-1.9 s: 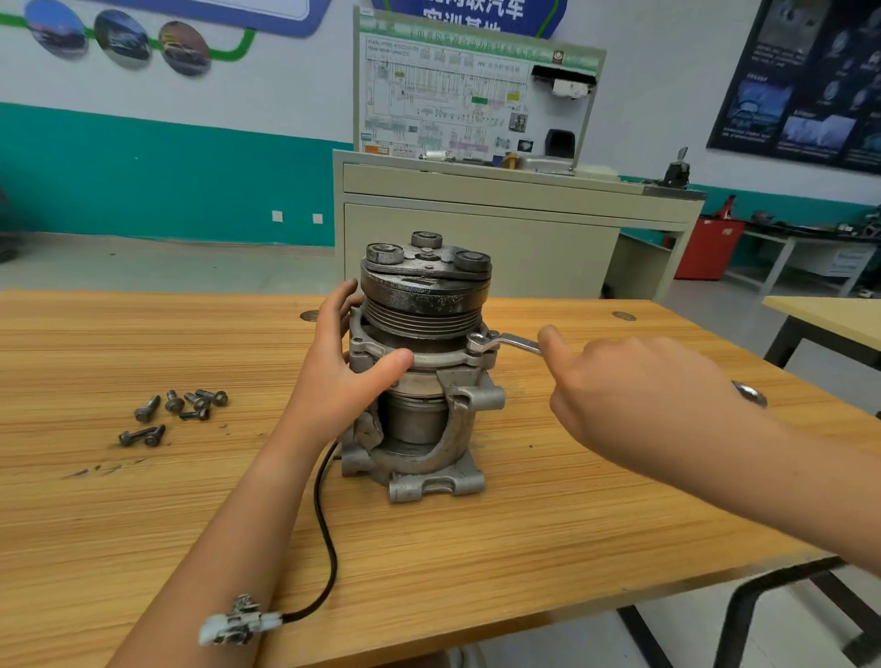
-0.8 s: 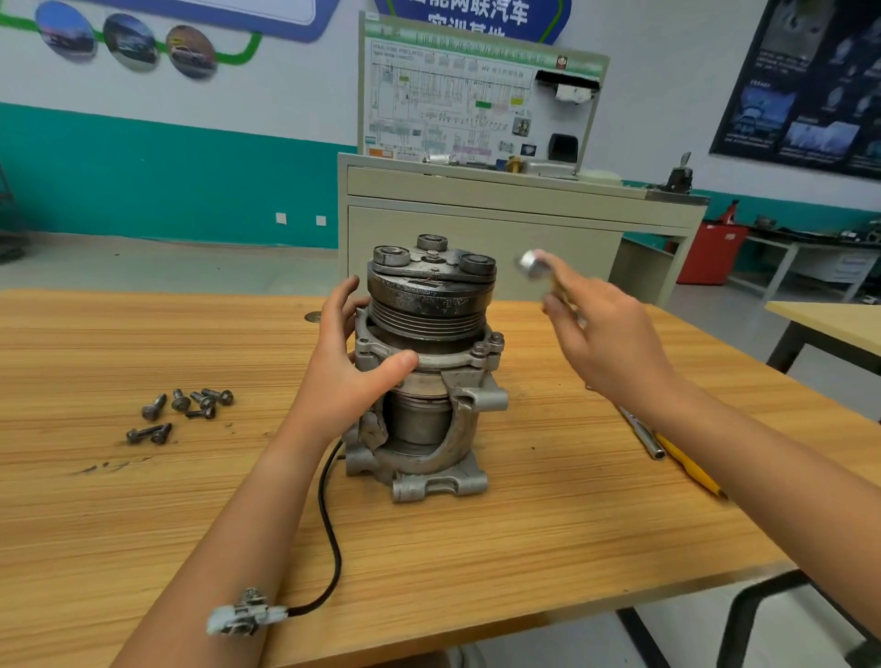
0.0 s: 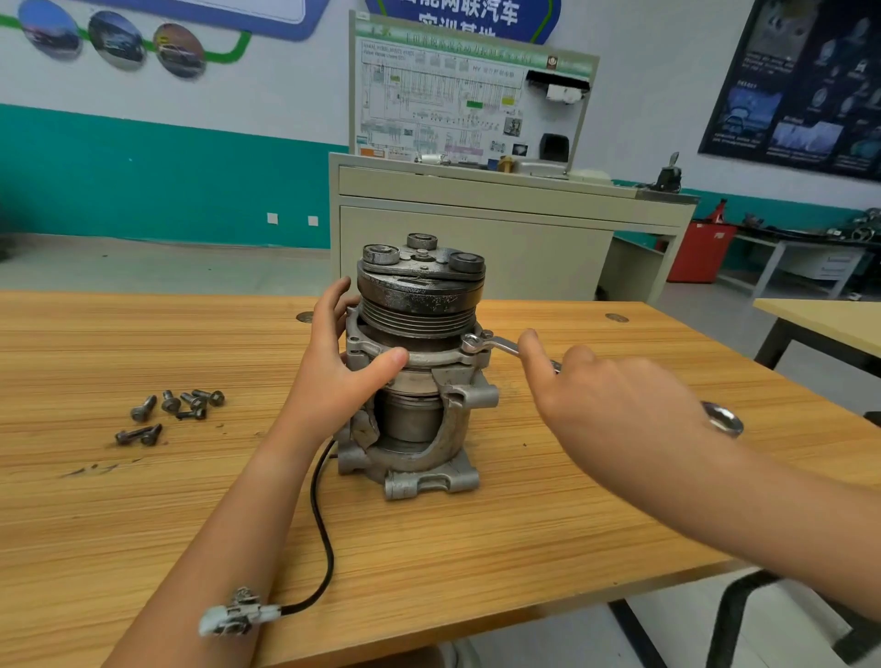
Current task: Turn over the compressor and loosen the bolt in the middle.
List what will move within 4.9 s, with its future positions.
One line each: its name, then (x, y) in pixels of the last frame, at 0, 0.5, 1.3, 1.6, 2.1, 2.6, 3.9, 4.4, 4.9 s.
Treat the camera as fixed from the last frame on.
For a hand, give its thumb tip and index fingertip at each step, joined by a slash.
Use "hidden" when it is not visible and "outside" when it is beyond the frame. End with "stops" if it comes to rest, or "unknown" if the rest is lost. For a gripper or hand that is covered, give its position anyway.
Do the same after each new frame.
silver offset ring wrench: (537, 358) (504, 309) (532, 345) (565, 338) (539, 339) (528, 335) (500, 315) (527, 311) (515, 353)
left hand: (399, 352)/(351, 273) (403, 353)/(346, 268) (404, 350)/(349, 270) (409, 348)/(341, 273) (386, 340)/(356, 263) (381, 343)/(356, 289) (469, 395)/(358, 299) (446, 392)/(364, 299) (445, 391)/(364, 301)
right hand: (569, 369)/(504, 306) (543, 307)/(517, 300) (546, 343)/(511, 309) (574, 336)/(541, 306) (560, 337)/(521, 305) (576, 346)/(526, 309) (551, 308)/(508, 293) (539, 333)/(504, 297) (563, 370)/(509, 325)

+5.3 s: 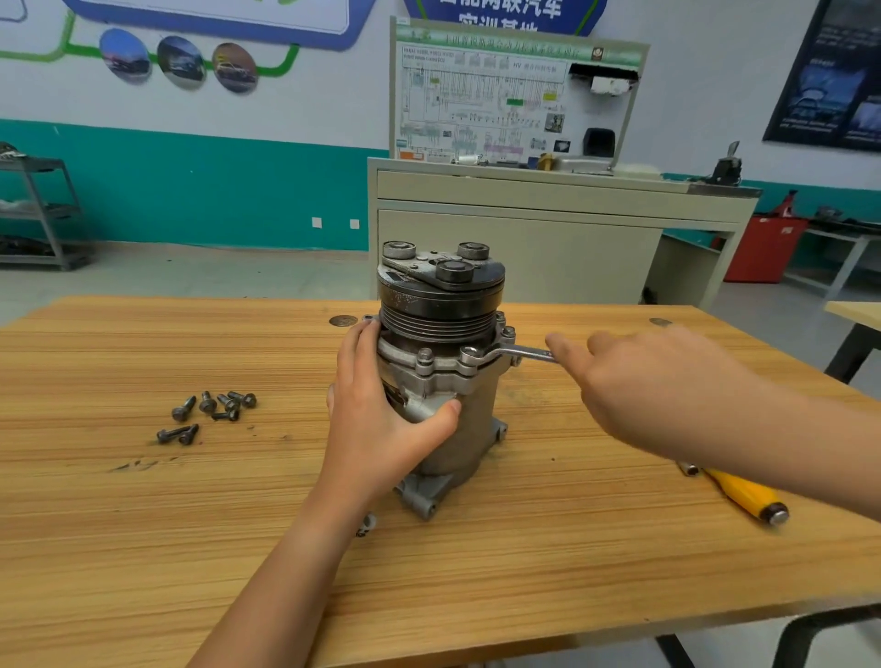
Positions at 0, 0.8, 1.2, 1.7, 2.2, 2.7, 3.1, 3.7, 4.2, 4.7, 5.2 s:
silver offset ring wrench: (548, 355) (600, 359) (565, 364) (554, 355) (572, 280) (546, 363) (556, 359) (547, 323) (593, 320) (548, 368) (541, 320)
left hand: (458, 402)/(388, 313) (502, 438)/(414, 354) (476, 418)/(409, 351) (426, 396)/(390, 338) (409, 414)/(357, 361) (391, 422)/(363, 382) (389, 425)/(372, 400) (385, 422)/(370, 395) (383, 419)/(370, 389) (371, 418)/(367, 395) (370, 420)/(368, 398)
right hand: (584, 361)/(537, 319) (617, 382)/(581, 355) (579, 370)/(542, 338) (601, 367)/(550, 326) (564, 320)/(559, 280) (601, 377)/(535, 321) (568, 373)/(552, 339) (594, 324)/(553, 304) (594, 350)/(579, 302) (623, 399)/(540, 318) (581, 325)/(554, 310)

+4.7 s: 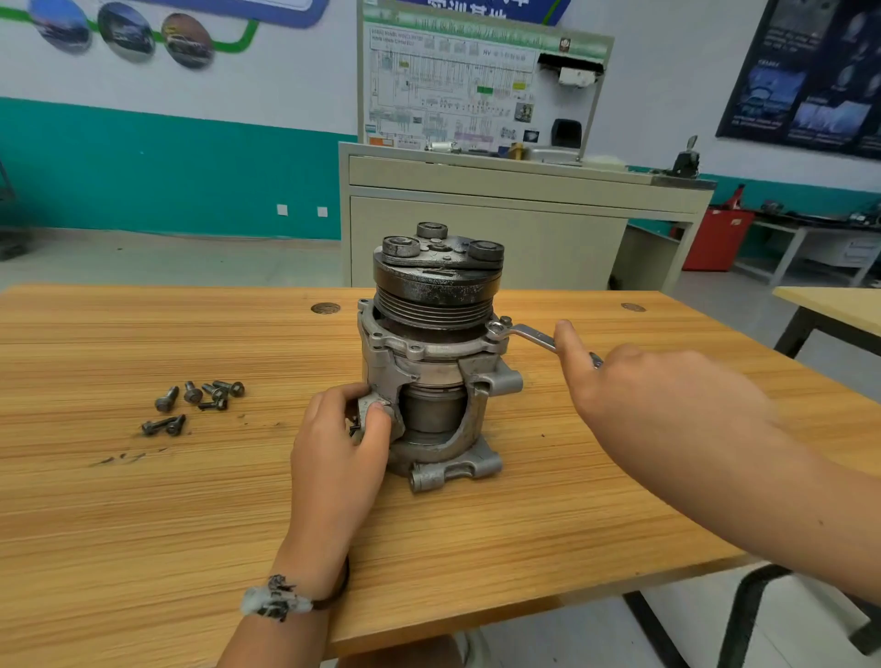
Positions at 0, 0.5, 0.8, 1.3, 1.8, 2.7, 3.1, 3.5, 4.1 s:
silver offset ring wrench: (551, 344) (534, 302) (593, 267) (559, 344) (545, 337) (583, 309) (555, 336) (559, 326) (542, 271)
right hand: (621, 371)/(542, 297) (571, 306)/(546, 292) (587, 292)/(581, 254) (617, 369)/(556, 302) (623, 363)/(539, 294) (590, 337)/(558, 293) (599, 341)/(547, 304) (591, 333)/(561, 312) (549, 278)/(539, 256)

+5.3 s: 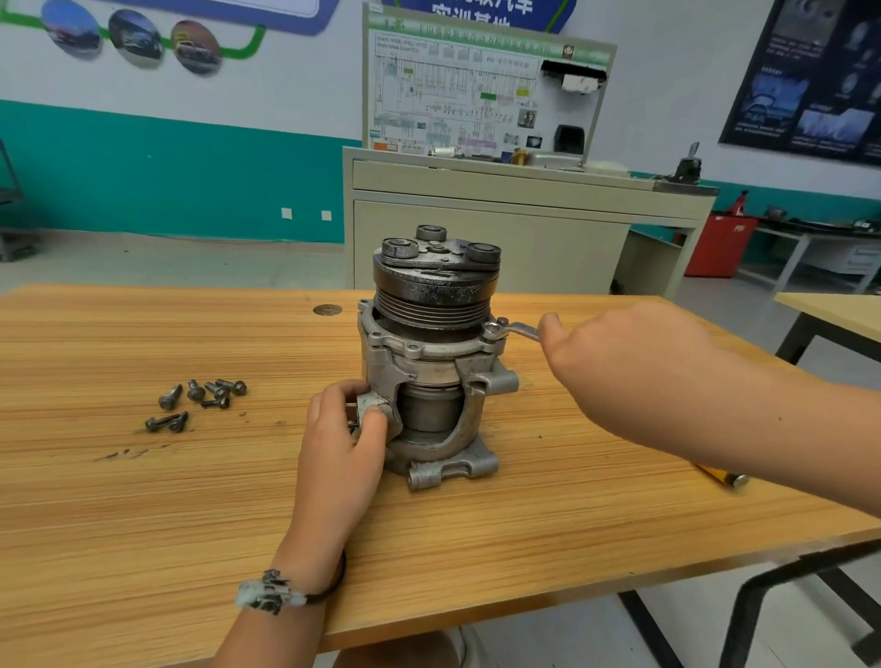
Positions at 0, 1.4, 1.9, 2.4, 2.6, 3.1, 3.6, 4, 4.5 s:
silver offset ring wrench: (533, 333) (539, 336) (546, 324) (506, 295) (573, 246) (535, 334) (545, 312) (529, 288) (546, 341)
right hand: (552, 363)/(533, 349) (601, 361)/(544, 292) (599, 331)/(553, 294) (536, 299)/(519, 283) (573, 289)/(573, 239) (604, 365)/(534, 291) (580, 309)/(556, 295) (547, 300)/(530, 275) (592, 354)/(543, 310)

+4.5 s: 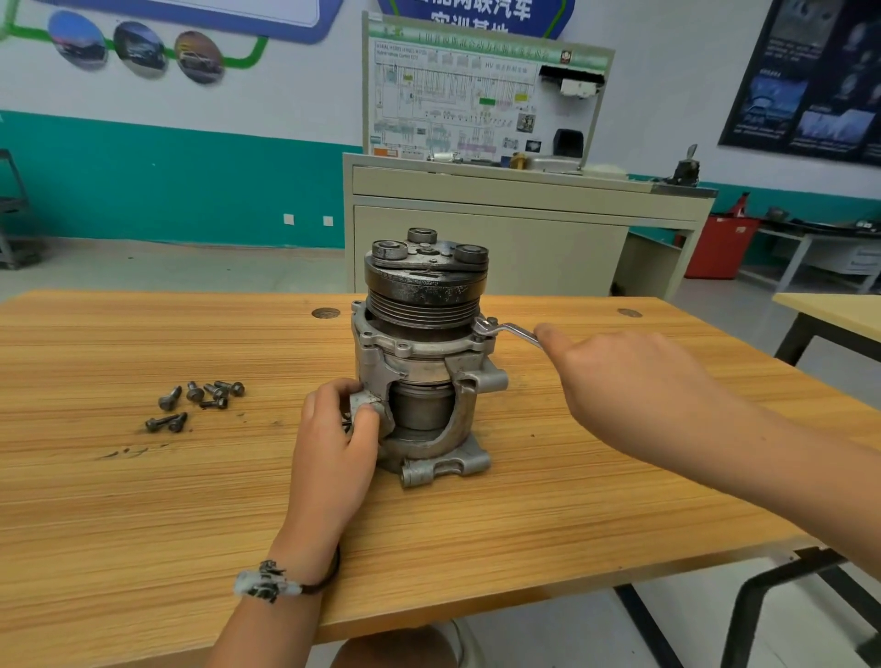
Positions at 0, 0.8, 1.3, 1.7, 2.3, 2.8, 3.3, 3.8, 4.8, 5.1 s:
silver offset ring wrench: (533, 340) (514, 303) (554, 318) (520, 330) (522, 326) (492, 296) (538, 332) (520, 327) (534, 334) (510, 327)
right hand: (576, 352)/(530, 310) (547, 308)/(522, 297) (562, 339)/(531, 286) (581, 346)/(513, 292) (549, 333)/(504, 284) (538, 295)/(507, 289) (565, 341)/(517, 298) (553, 346)/(516, 283) (562, 346)/(517, 296) (560, 343)/(511, 283)

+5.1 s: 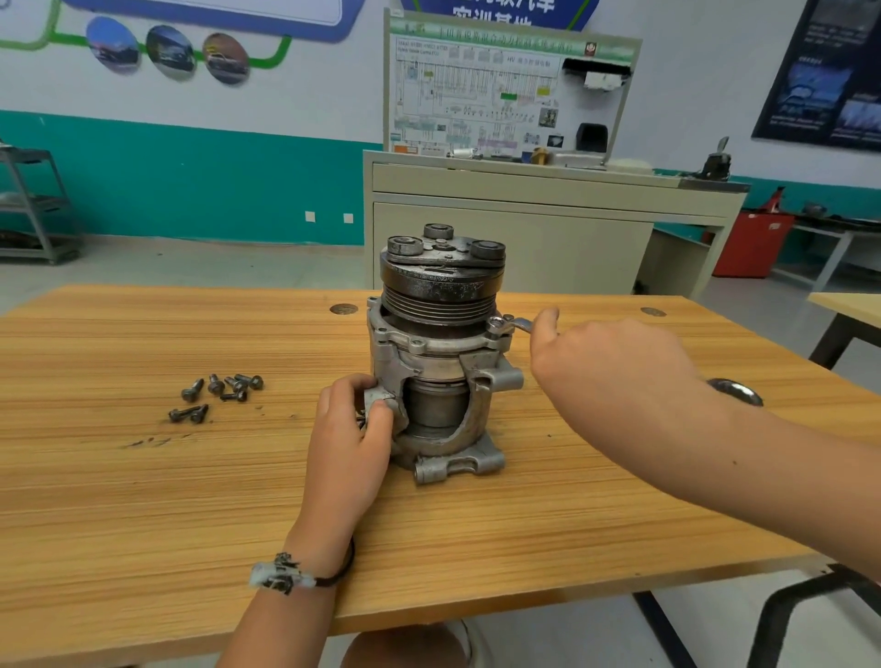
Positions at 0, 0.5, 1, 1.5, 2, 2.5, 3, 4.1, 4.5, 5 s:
silver offset ring wrench: (527, 325) (521, 300) (567, 330) (533, 324) (537, 323) (521, 301) (548, 333) (521, 298) (572, 306) (540, 325)
right hand: (579, 342)/(528, 280) (573, 306)/(548, 299) (583, 342)/(557, 314) (573, 340)/(555, 315) (576, 332)/(524, 284) (555, 311)/(534, 301) (581, 345)/(536, 293) (552, 295)/(518, 283) (592, 334)/(565, 262) (584, 329)/(530, 290)

